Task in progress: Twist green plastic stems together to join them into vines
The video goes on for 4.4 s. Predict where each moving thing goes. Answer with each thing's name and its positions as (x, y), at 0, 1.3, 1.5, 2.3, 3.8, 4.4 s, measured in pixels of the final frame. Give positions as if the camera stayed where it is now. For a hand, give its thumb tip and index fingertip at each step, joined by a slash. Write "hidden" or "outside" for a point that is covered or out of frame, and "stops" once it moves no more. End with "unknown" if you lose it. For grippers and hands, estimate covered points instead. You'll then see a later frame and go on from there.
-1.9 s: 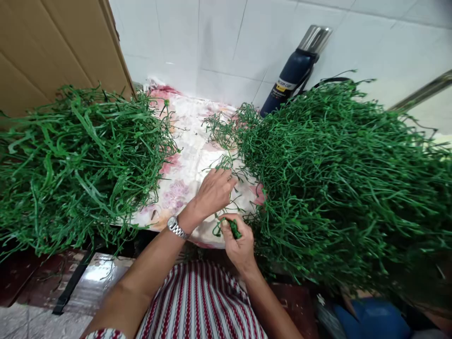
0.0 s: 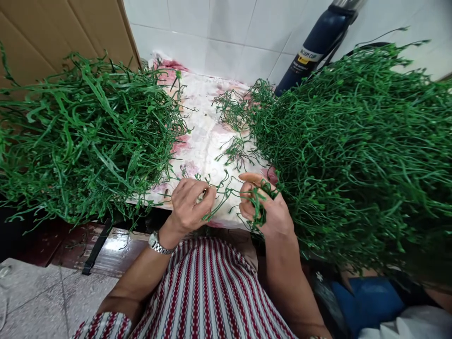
small bundle of green stems: (259, 202) (249, 206) (252, 208) (250, 213) hidden hidden
green plastic stem sprig: (220, 195) (220, 197) (220, 196) (221, 207) (224, 195) (226, 195)
left hand: (209, 196)/(219, 193) (212, 202)/(218, 203) (206, 201)/(219, 199) (208, 203)/(222, 201) (212, 187)/(219, 186) (215, 190)/(218, 192)
right hand: (255, 187)/(242, 177) (230, 204)/(230, 199) (235, 204)/(235, 196) (229, 214)/(229, 214) (348, 181)/(394, 146) (271, 231)/(275, 204)

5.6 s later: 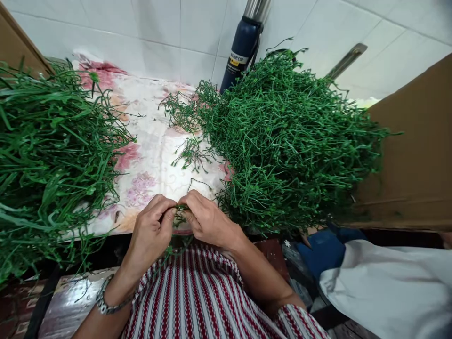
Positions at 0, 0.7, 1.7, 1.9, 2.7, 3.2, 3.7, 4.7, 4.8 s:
green plastic stem sprig: (179, 219) (183, 265) (166, 247) (166, 234) (164, 240) (154, 230) (153, 233) (166, 222) (164, 222)
left hand: (173, 209)/(177, 212) (179, 249)/(171, 261) (153, 227)/(160, 235) (166, 214)/(169, 220) (167, 216)/(170, 217) (130, 201)/(134, 213) (155, 202)/(160, 210) (150, 222)/(154, 224) (150, 223)/(155, 224)
right hand: (185, 212)/(179, 211) (184, 249)/(187, 250) (186, 227)/(185, 236) (185, 204)/(181, 206) (168, 223)/(176, 227) (179, 208)/(182, 215) (160, 226)/(163, 220) (159, 226)/(158, 223) (161, 225)/(160, 223)

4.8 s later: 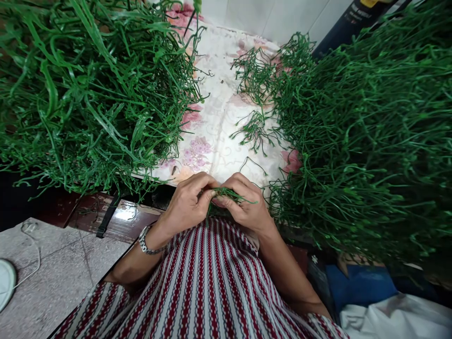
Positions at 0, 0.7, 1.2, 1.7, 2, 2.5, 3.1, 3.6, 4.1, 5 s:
green plastic stem sprig: (225, 195) (211, 219) (201, 234) (190, 249) (216, 204) (216, 201) (208, 202) (221, 184) (215, 186) (210, 198)
left hand: (211, 190)/(217, 193) (219, 212)/(205, 216) (206, 220)/(207, 226) (200, 218)/(198, 226) (218, 187)/(214, 193) (218, 181)/(218, 183) (214, 172)/(208, 178) (217, 172)/(214, 177) (219, 173)/(216, 177) (215, 171)/(206, 184)
right hand: (220, 196)/(219, 194) (218, 210)/(224, 216) (227, 218)/(228, 230) (275, 190)/(265, 202) (226, 180)/(224, 188) (212, 194)/(221, 195) (215, 198)/(218, 203) (262, 182)/(259, 183) (209, 193)/(213, 185) (214, 199)/(215, 204)

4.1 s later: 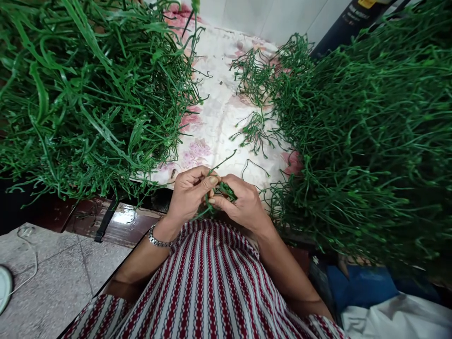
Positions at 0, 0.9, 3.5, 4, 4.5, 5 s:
green plastic stem sprig: (215, 190) (211, 203) hidden hidden hidden hidden
branched green stem cluster with buds: (255, 131) (255, 131) (255, 131) (255, 131) (250, 129) (236, 156)
left hand: (219, 177)/(216, 182) (215, 175)/(206, 188) unknown
right hand: (210, 198)/(213, 189) (214, 204)/(215, 209) (303, 218)/(302, 205) (249, 174)/(244, 165) (245, 151)/(245, 151) (226, 196)/(218, 187)

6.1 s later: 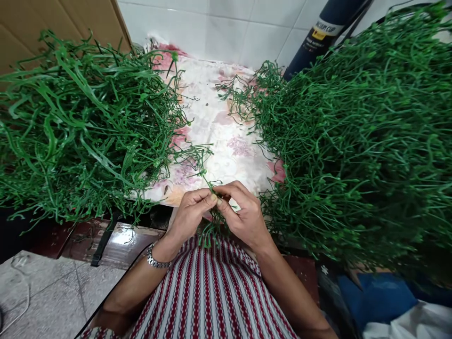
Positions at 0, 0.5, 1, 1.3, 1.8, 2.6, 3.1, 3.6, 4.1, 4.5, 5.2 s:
branched green stem cluster with buds: (207, 185) (205, 179) (206, 179) (211, 180) (213, 182) (217, 198) (213, 183) (221, 182) (217, 193) (213, 184) (212, 178)
left hand: (218, 196)/(212, 207) (213, 197)/(210, 207) (215, 204)/(212, 204) (216, 205)/(210, 211) (220, 209)/(211, 219) (212, 223)/(214, 229) (209, 199)/(214, 200) (216, 207)/(205, 215) (213, 220)/(205, 230) (209, 210)/(204, 219) (211, 194)/(211, 203)
right hand: (219, 199)/(212, 191) (234, 196)/(228, 187) (222, 201)/(217, 203) (218, 215)/(214, 196) (227, 207)/(218, 206) (221, 217)/(217, 225) (221, 202)/(219, 199) (217, 207)/(216, 206) (219, 216)/(219, 230) (226, 198)/(225, 211) (207, 207)/(212, 215)

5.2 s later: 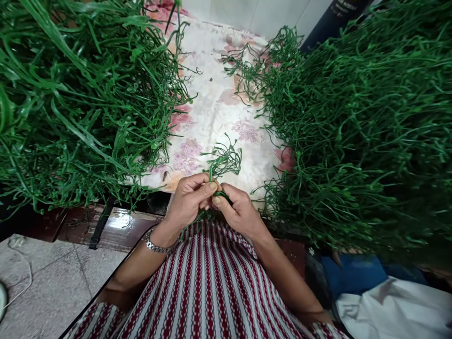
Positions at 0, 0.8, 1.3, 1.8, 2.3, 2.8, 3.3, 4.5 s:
branched green stem cluster with buds: (222, 165) (225, 166) (225, 164) (223, 158) (210, 148) (209, 138) hidden (216, 163)
left hand: (218, 182)/(217, 192) (216, 184)/(211, 200) (221, 185)/(216, 201) (214, 175)/(214, 188) (205, 160)/(210, 181) (212, 153)/(217, 169) unknown
right hand: (213, 197)/(217, 205) (234, 203)/(226, 210) (241, 197)/(236, 209) (254, 192)/(246, 195) (212, 205)/(217, 196) (218, 207)/(225, 219) (238, 222)/(244, 237) (230, 179)/(234, 181)

